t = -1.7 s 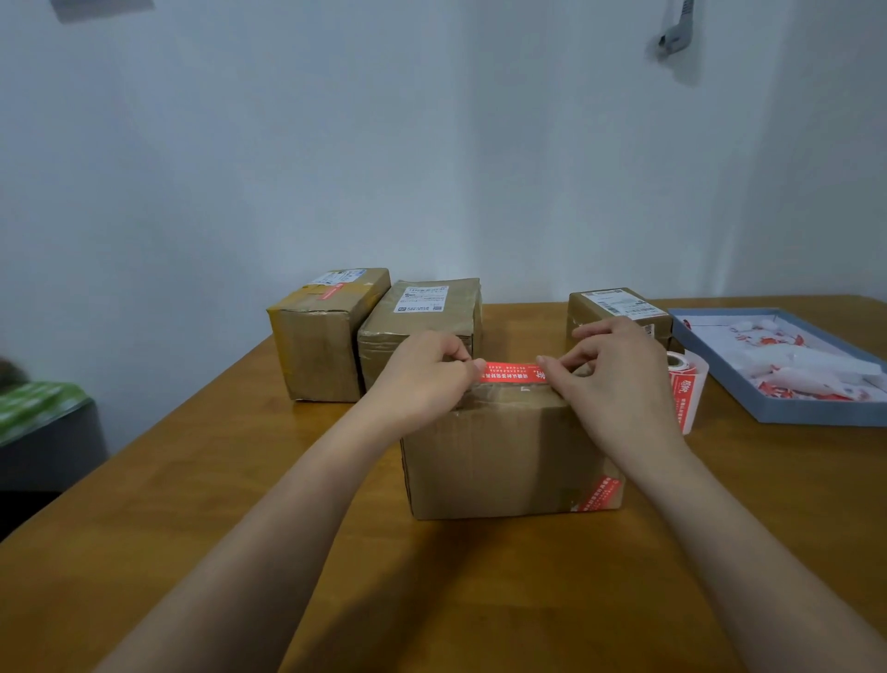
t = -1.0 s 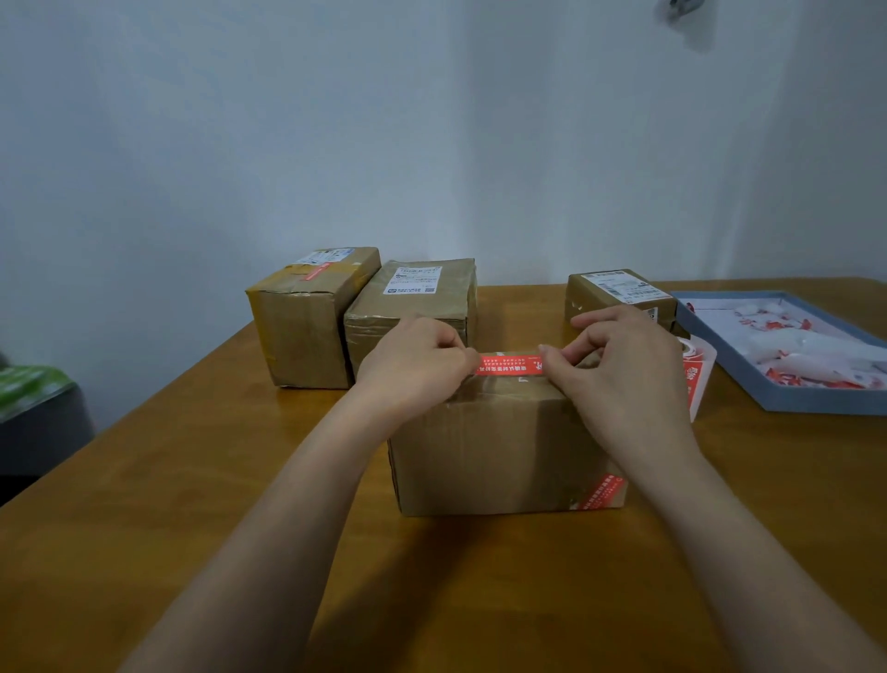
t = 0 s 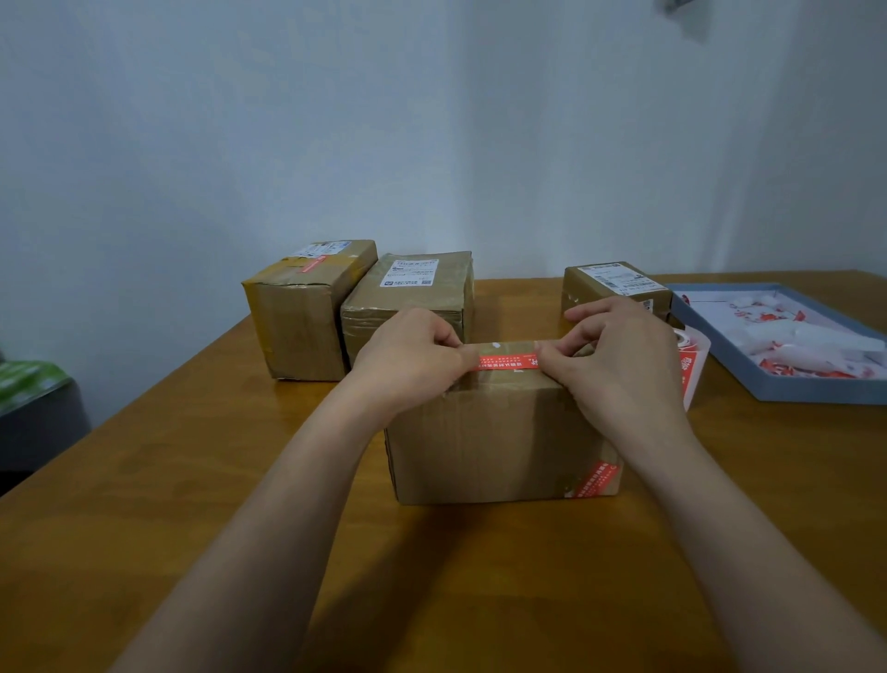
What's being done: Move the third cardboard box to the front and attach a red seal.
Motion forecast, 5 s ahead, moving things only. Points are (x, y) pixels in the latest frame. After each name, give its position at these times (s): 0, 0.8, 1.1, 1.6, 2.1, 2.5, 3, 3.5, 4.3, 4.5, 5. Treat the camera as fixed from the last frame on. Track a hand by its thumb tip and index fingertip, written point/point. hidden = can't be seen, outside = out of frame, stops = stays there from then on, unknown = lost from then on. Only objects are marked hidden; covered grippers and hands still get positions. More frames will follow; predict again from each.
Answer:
brown cardboard box with shipping label: (502, 426) (504, 424) (504, 422) (505, 425) (505, 403) (503, 403) (502, 400) stops
red seal sticker: (597, 480) (597, 480) (597, 480) (602, 484) (586, 458) (581, 458) (576, 457) (584, 452) stops
left hand: (484, 347)/(477, 372) (486, 357)/(471, 358) (479, 358)/(442, 309) (474, 363)/(463, 354) (481, 356)/(462, 336) (506, 348)/(463, 340) (503, 362)/(458, 339) (492, 363)/(453, 335) (520, 348)/(456, 359) (509, 345)/(454, 352) (487, 343)/(453, 349)
right hand: (541, 339)/(551, 349) (533, 347)/(573, 323) (534, 351)/(581, 308) (545, 348)/(593, 323) (551, 345)/(595, 305) (512, 350)/(602, 299) (519, 362)/(585, 299) (542, 362)/(581, 294) (519, 347)/(611, 297) (530, 340)/(608, 295) (555, 339)/(599, 299)

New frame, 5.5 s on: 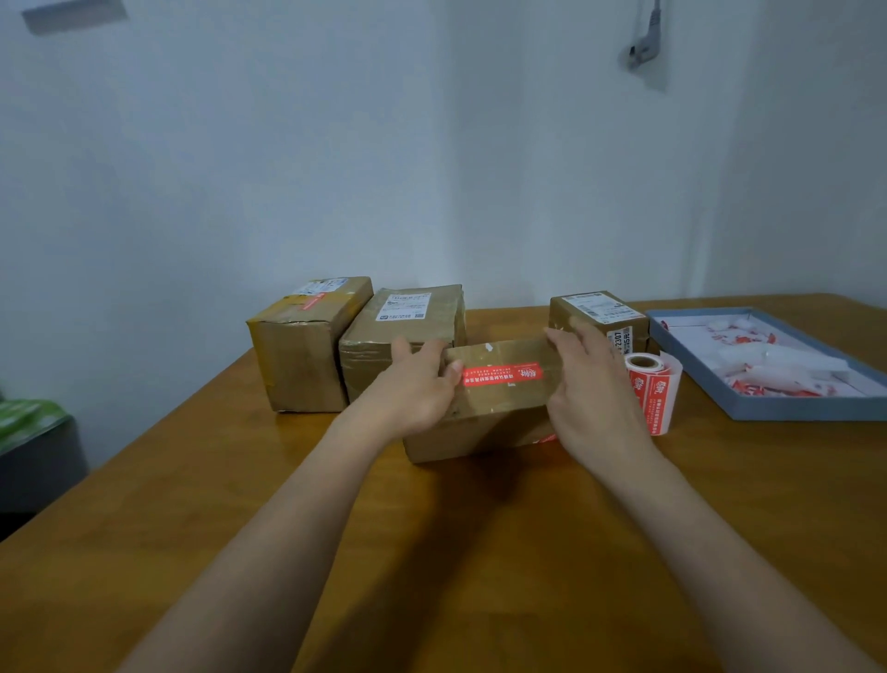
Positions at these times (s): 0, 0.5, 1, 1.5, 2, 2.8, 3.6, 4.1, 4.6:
brown cardboard box with shipping label: (495, 401) (495, 421) (498, 421) (506, 421) (492, 405) (494, 453) stops
red seal sticker: (499, 375) (488, 363) (495, 375) (509, 364) (491, 352) hidden hidden hidden hidden
red seal sticker: (549, 438) (572, 470) (571, 471) (571, 472) (567, 443) stops
left hand: (462, 355)/(454, 348) (471, 362)/(488, 359) (493, 391)/(487, 395) (507, 388)/(494, 343) (438, 388)/(391, 358) (468, 346)/(473, 339) (555, 391)/(564, 377) stops
right hand: (553, 378)/(547, 319) (511, 374)/(481, 350) (517, 407)/(502, 381) (551, 412)/(525, 344) (569, 420)/(567, 413) (596, 391)/(583, 399) (582, 410)/(577, 406) (577, 403)/(577, 411) (577, 399)/(573, 410)

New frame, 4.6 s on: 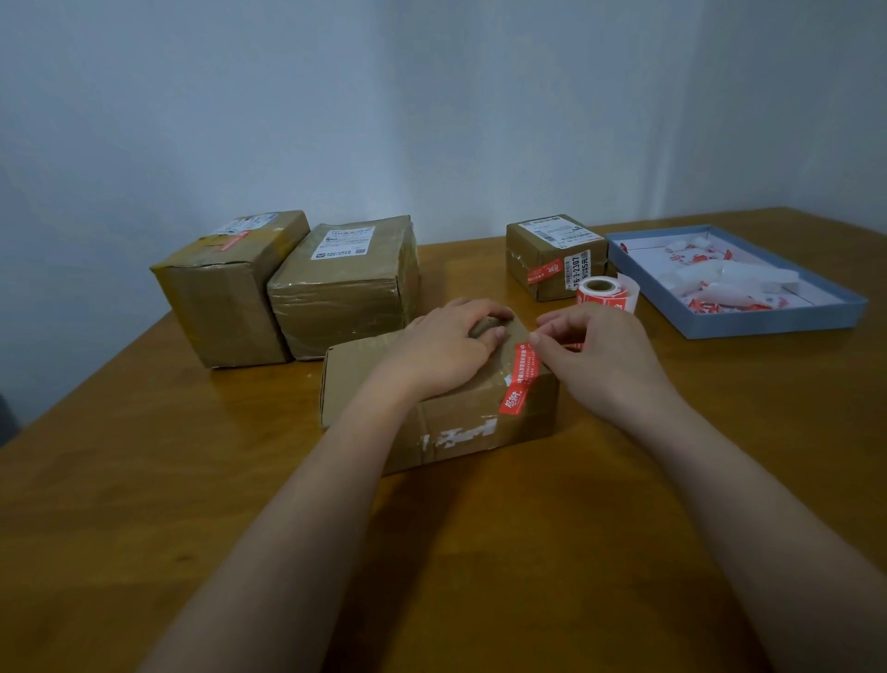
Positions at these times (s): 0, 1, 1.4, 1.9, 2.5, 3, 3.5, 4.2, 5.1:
left hand: (502, 322)/(514, 309) (502, 325)/(506, 314) (488, 348)/(497, 333) (504, 395)/(503, 342) stops
right hand: (528, 330)/(524, 342) (541, 337)/(547, 292) (535, 348)/(532, 340) (535, 345)/(532, 346) (533, 343)/(530, 346) (530, 343)/(531, 340) (531, 343)/(533, 339) (534, 343)/(536, 344) (540, 344)/(535, 345)

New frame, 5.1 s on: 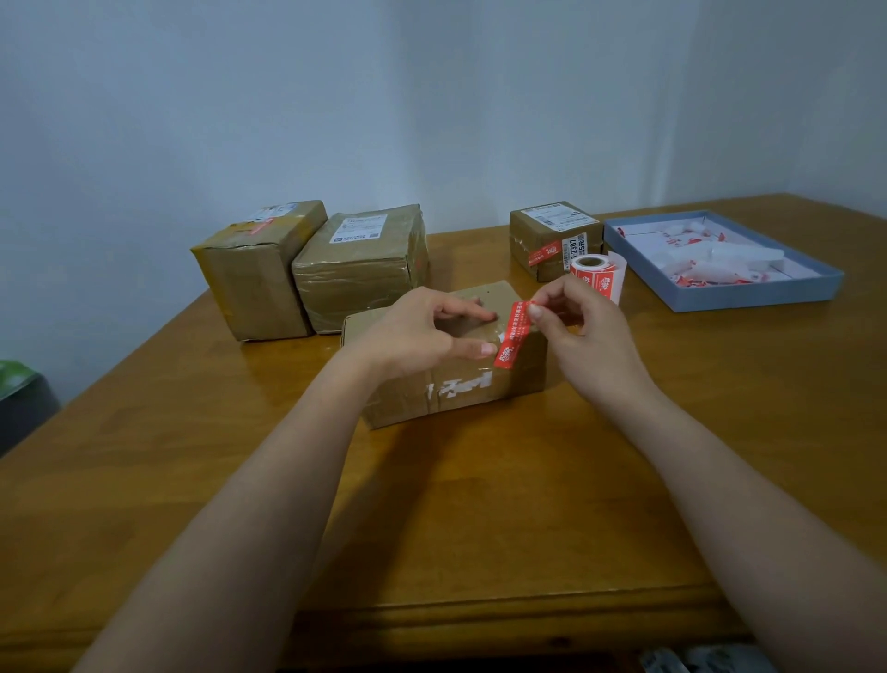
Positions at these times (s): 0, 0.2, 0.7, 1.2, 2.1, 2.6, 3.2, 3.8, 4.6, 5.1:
brown cardboard box with shipping label: (445, 354) (444, 353) (441, 354) (443, 354) (442, 355) (443, 355) (442, 345) (448, 344) (448, 316) (446, 326)
red seal sticker: (514, 334) (514, 331) (509, 340) (511, 339) (512, 335) (514, 335) (509, 312) (517, 301) (492, 234) (484, 238)
left hand: (497, 349)/(502, 311) (497, 348)/(502, 310) (495, 348)/(502, 311) (497, 347)/(501, 312) (498, 346)/(500, 312) (498, 344)/(500, 310) (484, 312)/(493, 300) (491, 302)/(496, 295) (453, 234)/(425, 276) (446, 240)/(424, 282)
right hand: (530, 305)/(525, 307) (531, 311)/(528, 298) (523, 327)/(519, 308) (521, 318)/(520, 318) (521, 316)/(519, 320) (524, 319)/(525, 325) (530, 300)/(523, 300) (537, 295)/(532, 296) (508, 225)/(501, 217) (495, 232)/(486, 228)

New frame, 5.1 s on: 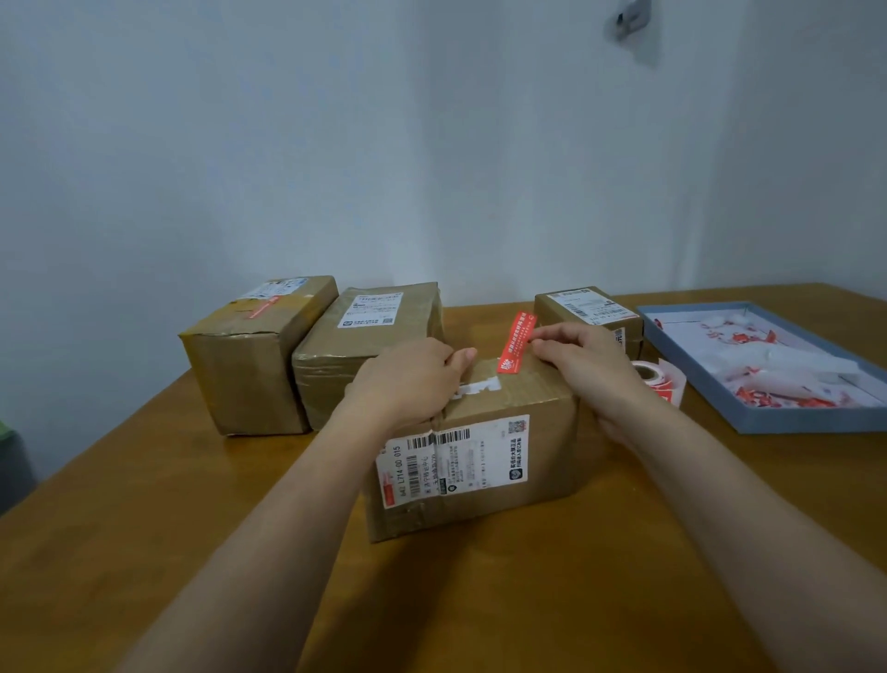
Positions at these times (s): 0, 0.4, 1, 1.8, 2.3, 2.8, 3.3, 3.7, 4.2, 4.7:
left hand: (473, 343)/(444, 391) (460, 349)/(446, 388) (469, 356)/(448, 385) (471, 354)/(463, 383) stops
right hand: (530, 337)/(519, 331) (529, 338)/(514, 332) (534, 334)/(529, 302) (515, 347)/(513, 343) (512, 345)/(512, 343) (511, 342)/(509, 343) (514, 343)/(512, 343) (516, 340)/(514, 340) stops

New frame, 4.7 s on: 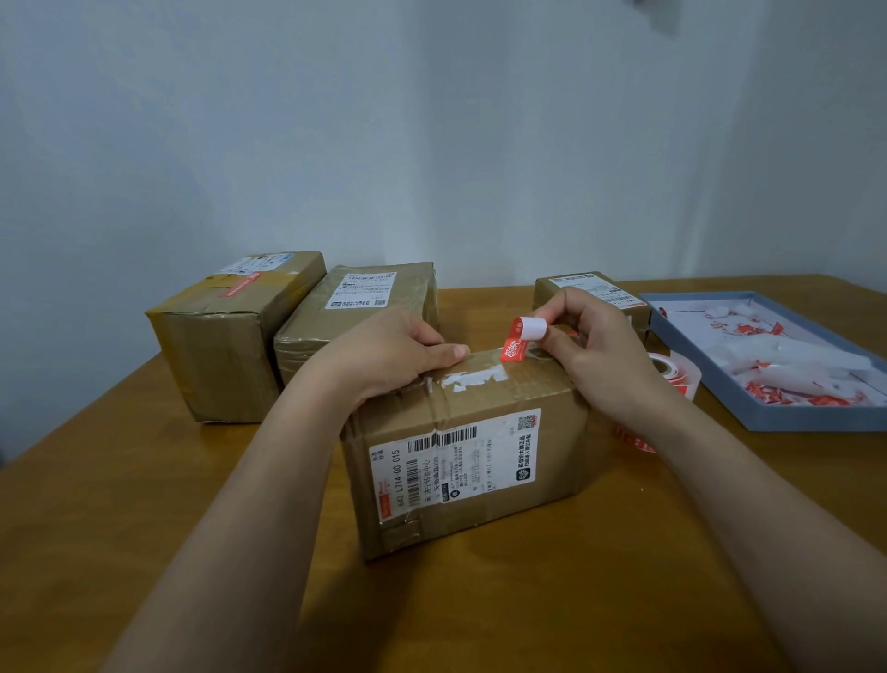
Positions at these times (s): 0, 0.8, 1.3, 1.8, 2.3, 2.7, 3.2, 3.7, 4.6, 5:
red seal sticker: (520, 336) (531, 287) (534, 264) (514, 287) (495, 321) (477, 331) (466, 362) (465, 370) (463, 379) (463, 379)
left hand: (476, 342)/(465, 376) (491, 306)/(485, 304) (513, 293)/(504, 312) (479, 306)/(477, 312) (459, 333)/(456, 343) (439, 341)/(436, 350) (443, 366)/(419, 381) (441, 368)/(422, 383) (448, 377)/(423, 386) (446, 383)/(421, 390)
right hand: (529, 326)/(528, 323) (526, 280)/(536, 290) (553, 240)/(522, 284) (536, 252)/(516, 284) (523, 278)/(529, 302) (504, 298)/(508, 322) (488, 322)/(504, 364) (487, 332)/(504, 375) (483, 349)/(502, 385) (487, 354)/(509, 371)

